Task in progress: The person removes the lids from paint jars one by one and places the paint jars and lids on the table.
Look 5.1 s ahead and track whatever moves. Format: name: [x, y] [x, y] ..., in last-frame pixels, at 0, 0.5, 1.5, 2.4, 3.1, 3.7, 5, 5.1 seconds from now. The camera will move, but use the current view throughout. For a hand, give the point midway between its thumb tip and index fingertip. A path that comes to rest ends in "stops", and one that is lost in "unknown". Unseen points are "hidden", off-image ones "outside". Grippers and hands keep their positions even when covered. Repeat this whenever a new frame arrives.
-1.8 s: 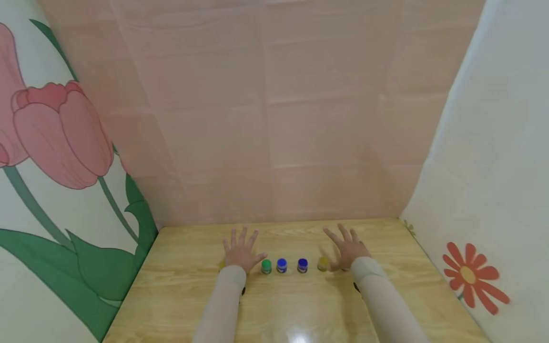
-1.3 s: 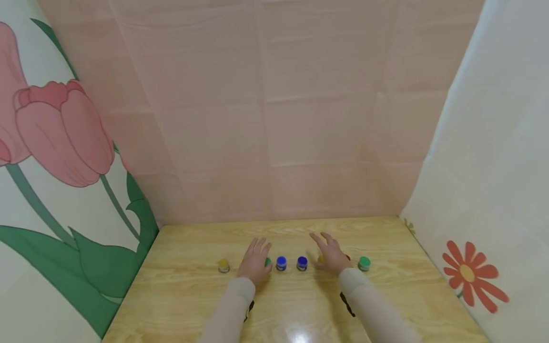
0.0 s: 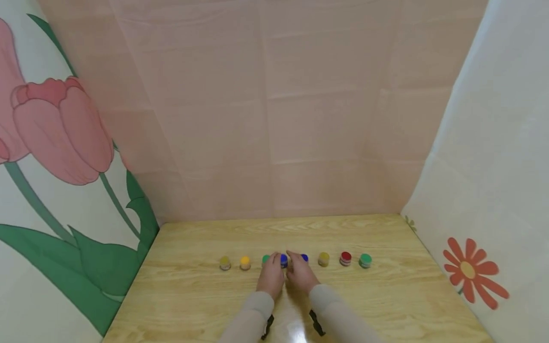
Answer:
bright blue paint jar: [284, 263] [284, 265] [285, 278] stops
blue jar lid: [284, 258] [285, 261] [284, 274] stops
left hand: [294, 261] [295, 263] [296, 272] stops
right hand: [302, 261] [302, 265] [301, 278] [300, 283] stops

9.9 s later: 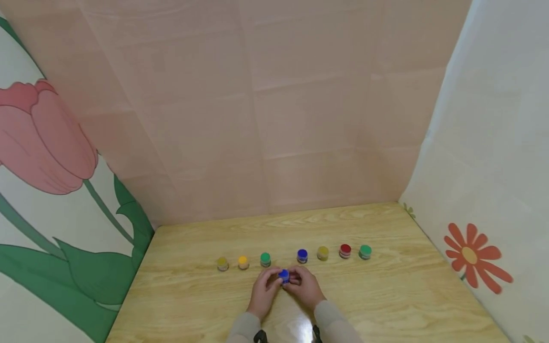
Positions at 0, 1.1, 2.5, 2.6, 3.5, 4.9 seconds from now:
bright blue paint jar: [285, 279] [283, 277] [282, 262] [283, 261] stops
blue jar lid: [284, 273] [269, 273] [284, 295] [285, 296] [290, 303] [290, 303]
left hand: [296, 274] [282, 271] [298, 286] [300, 287] [305, 291] [274, 264]
right hand: [298, 279] [299, 279] [297, 262] [297, 261] [300, 259] [286, 264]

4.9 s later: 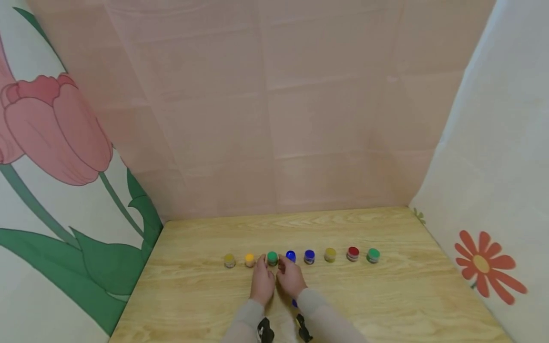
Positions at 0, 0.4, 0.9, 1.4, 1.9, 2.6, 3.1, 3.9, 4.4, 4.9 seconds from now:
green paint jar: [273, 261] [272, 262] [275, 272] [275, 277] stops
green jar lid: [273, 256] [272, 257] [275, 269] [274, 274] stops
left hand: [281, 263] [282, 263] [286, 270] stops
right hand: [293, 264] [292, 265] [294, 273] [295, 278] stops

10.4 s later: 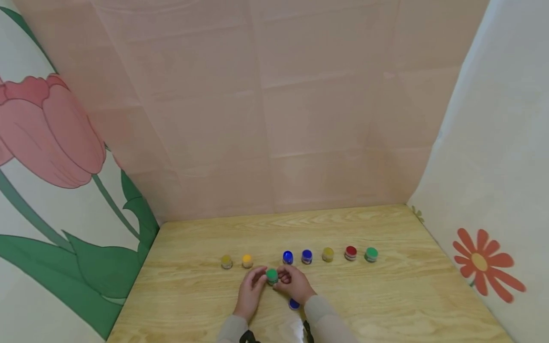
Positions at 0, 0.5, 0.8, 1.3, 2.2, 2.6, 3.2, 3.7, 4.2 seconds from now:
green paint jar: [272, 279] [274, 279] [275, 279] [273, 277] [272, 270] [271, 265] [270, 260] stops
green jar lid: [272, 273] [273, 273] [273, 274] [266, 269] [263, 285] [270, 297] [277, 313] stops
left hand: [280, 270] [286, 273] [287, 274] [281, 266] [281, 285] [286, 298] [290, 314] [291, 314] [274, 295]

